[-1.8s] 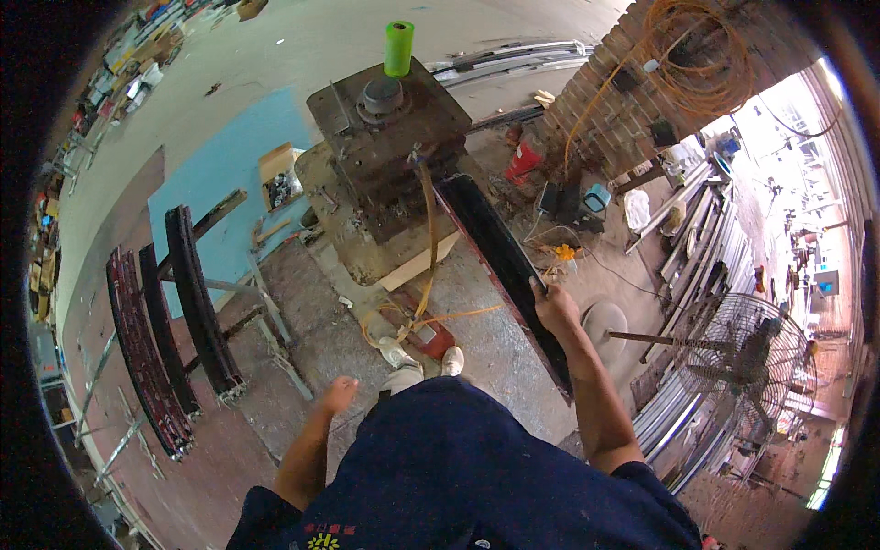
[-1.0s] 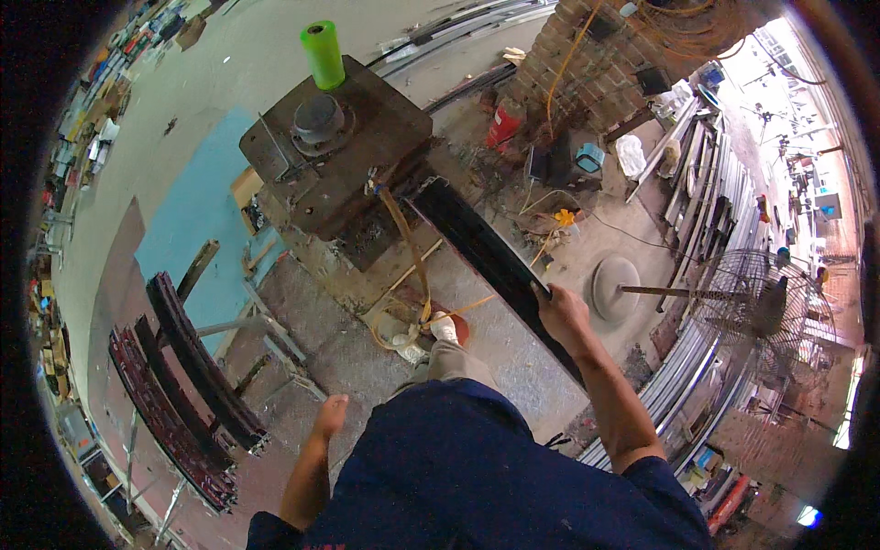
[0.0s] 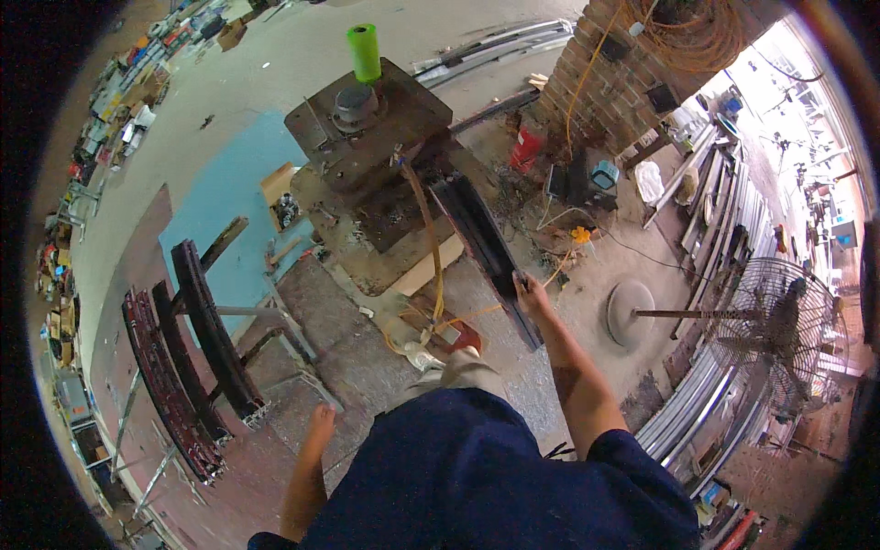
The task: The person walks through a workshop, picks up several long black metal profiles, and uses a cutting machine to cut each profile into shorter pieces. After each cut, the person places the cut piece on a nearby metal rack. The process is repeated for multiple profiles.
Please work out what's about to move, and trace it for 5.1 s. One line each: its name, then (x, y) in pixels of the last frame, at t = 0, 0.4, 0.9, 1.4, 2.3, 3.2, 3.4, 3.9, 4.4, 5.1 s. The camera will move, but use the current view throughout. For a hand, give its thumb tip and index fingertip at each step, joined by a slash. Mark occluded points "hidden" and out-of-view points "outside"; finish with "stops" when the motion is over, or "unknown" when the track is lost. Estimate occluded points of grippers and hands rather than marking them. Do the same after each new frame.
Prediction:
long black metal profile: (487, 253) (519, 271) (499, 267) (243, 329) (206, 340) stops
long black metal profile: (184, 363) (184, 363) (184, 363) (184, 363) (184, 363) (156, 357) (262, 385) (517, 456) (571, 455) (580, 467)
left hand: (332, 407)/(332, 410) (363, 431)/(354, 426) (456, 404)/(444, 380) (315, 403)/(289, 385) (209, 348)/(218, 351) (181, 424)/(151, 399) (245, 459)/(210, 418) (504, 490)/(550, 463) (406, 439)/(404, 414) (376, 457)/(367, 442)
right hand: (514, 280)/(518, 279) (543, 301)/(542, 302) (532, 316)/(531, 316) (309, 378)/(305, 357) (433, 365)/(444, 359) (365, 408)/(358, 382) (364, 456)/(355, 430) (531, 449)/(529, 430) (579, 449)/(576, 455) (585, 460)/(585, 460)

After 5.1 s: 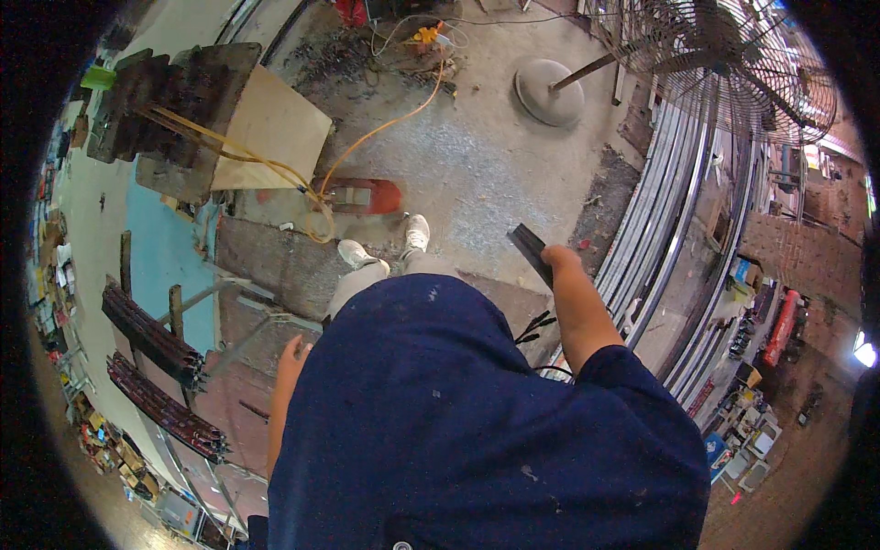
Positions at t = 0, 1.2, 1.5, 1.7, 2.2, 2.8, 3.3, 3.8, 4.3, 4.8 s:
long black metal profile: (547, 268) (306, 116) (305, 107) (302, 107) (288, 102) (282, 102) (282, 104) (295, 110) (290, 87) outside
left hand: (308, 345)/(300, 335) (291, 313)/(286, 308) (281, 311)/(280, 311) (273, 309)/(271, 302) (273, 322)/(272, 318) (275, 314)/(276, 312) (278, 324)/(279, 323) (279, 335)/(280, 336) (289, 306)/(283, 300) (265, 135)/(287, 108)
right hand: (548, 258)/(552, 258) (319, 98)/(339, 106) (319, 92)/(343, 103) (310, 91)/(339, 107) (294, 86)/(321, 100) (296, 87)/(314, 100) (297, 86)/(317, 99) (315, 104)/(324, 111) (327, 83)/(343, 78) (274, 33)/(272, 27)

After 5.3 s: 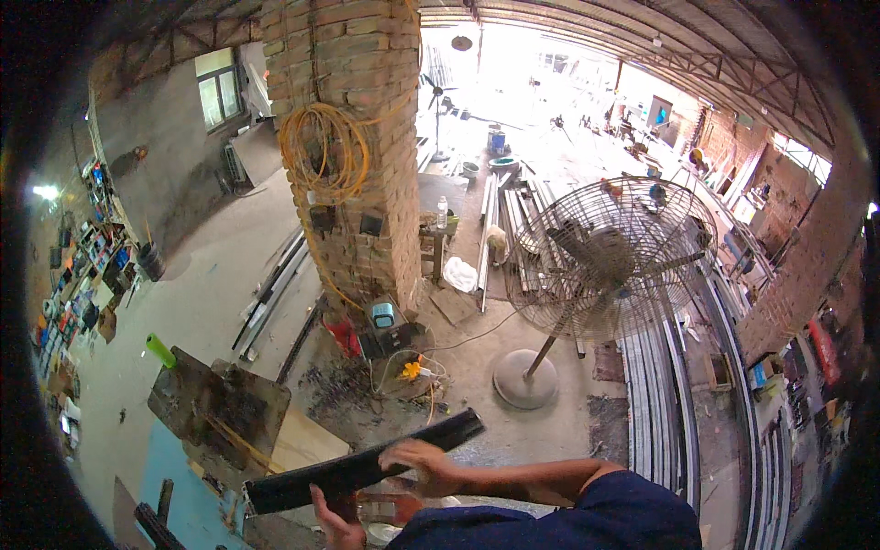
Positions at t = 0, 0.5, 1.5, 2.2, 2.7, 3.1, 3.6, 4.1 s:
long black metal profile: (364, 465) (369, 459) (326, 431) (321, 432) (318, 434) (323, 434) (331, 436) (317, 457)
left hand: (311, 488)/(324, 474) (350, 486)/(351, 478) outside outside outside outside outside (342, 529)/(333, 517)
right hand: (391, 484)/(386, 466) (428, 457)/(433, 456) (345, 428)/(365, 428) (344, 432)/(360, 431) (343, 434)/(357, 433) (348, 435)/(360, 432) (354, 438)/(361, 442) (355, 454)/(359, 445)

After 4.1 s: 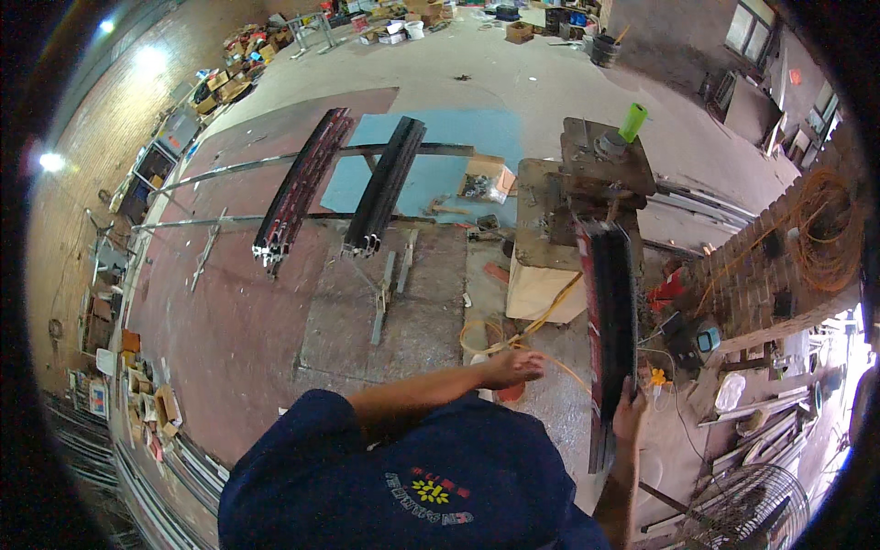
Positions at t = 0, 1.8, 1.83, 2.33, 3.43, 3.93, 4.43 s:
long black metal profile: (612, 337) (386, 177) (386, 178) (397, 180) (341, 165) (341, 169) (337, 157)
left hand: (538, 374)/(543, 359) (384, 168)/(393, 173) (382, 169)/(392, 176) (390, 185)/(398, 193) (347, 172)/(360, 182) (350, 172)/(356, 180) (311, 177)/(294, 173)
right hand: (628, 381)/(632, 379) (502, 418)/(506, 427) (503, 416)/(507, 425) (503, 370)/(512, 376) (484, 402)/(492, 407) (486, 394)/(493, 399) (480, 403)/(487, 410)

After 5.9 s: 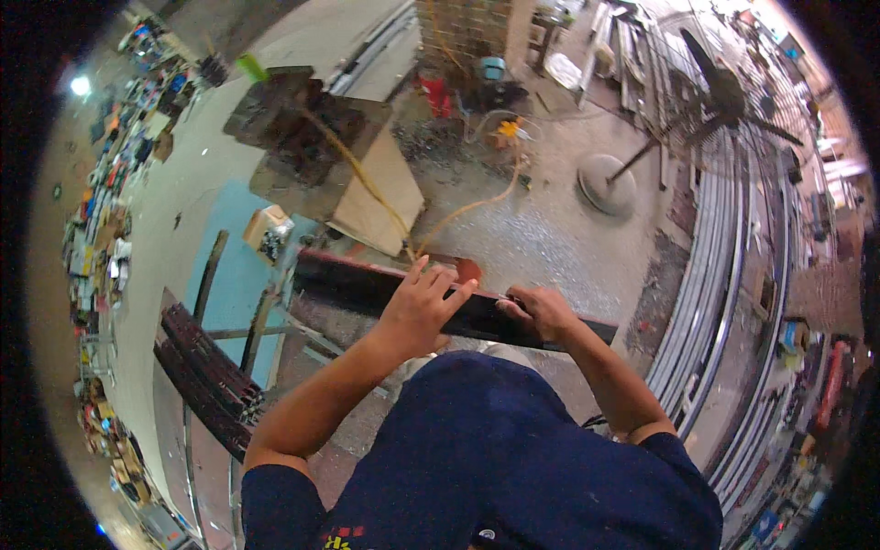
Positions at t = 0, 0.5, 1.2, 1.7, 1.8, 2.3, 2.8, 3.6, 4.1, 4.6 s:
longer black metal profile: (447, 302) (599, 336) (625, 350) (568, 246) (536, 210) (442, 161) (441, 159) (439, 160) (440, 161) (425, 166)
left hand: (452, 333)/(472, 284) (390, 380)/(377, 362) (375, 311)/(369, 302) (377, 331)/(374, 343) (392, 337)/(387, 347) (394, 326)/(391, 335) (355, 325)/(357, 329) (381, 345)/(381, 350) (389, 326)/(389, 329) (385, 357)/(385, 363)
right hand: (504, 308)/(517, 306) (604, 325)/(613, 337) (620, 330)/(627, 336) (587, 245)/(597, 263) (567, 218)/(572, 236) (477, 158)/(491, 179) (478, 153)/(496, 173) (477, 152)/(491, 168) (479, 154)/(490, 170) (444, 175)/(453, 176)

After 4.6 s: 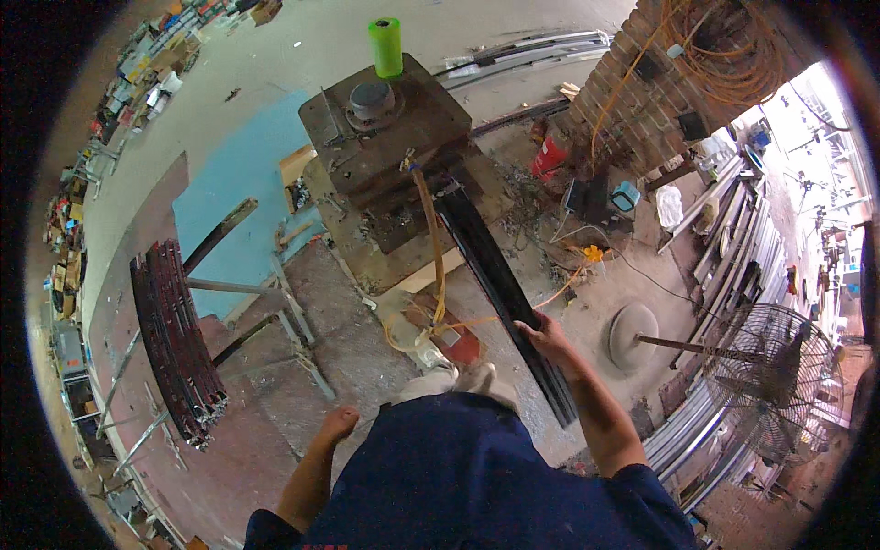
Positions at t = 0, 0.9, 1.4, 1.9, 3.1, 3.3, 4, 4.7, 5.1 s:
longer black metal profile: (506, 296) (710, 294) (575, 383) (567, 341) (541, 309) (537, 303) (532, 297) (510, 283) (536, 296)
left hand: (357, 417)/(354, 418) (500, 387)/(501, 375) (581, 389)/(586, 377) (554, 307)/(537, 305) (471, 208)/(463, 224) (474, 210)/(463, 218) (477, 216)/(462, 229) (481, 218)/(460, 217) (519, 262)/(509, 248)
right hand: (518, 325)/(523, 321) (658, 344)/(665, 338) (594, 439)/(574, 438) (600, 426)/(597, 426) (598, 396)/(601, 405) (601, 399)/(603, 405) (598, 421)/(606, 411) (552, 364)/(556, 365) (571, 369)/(578, 368)

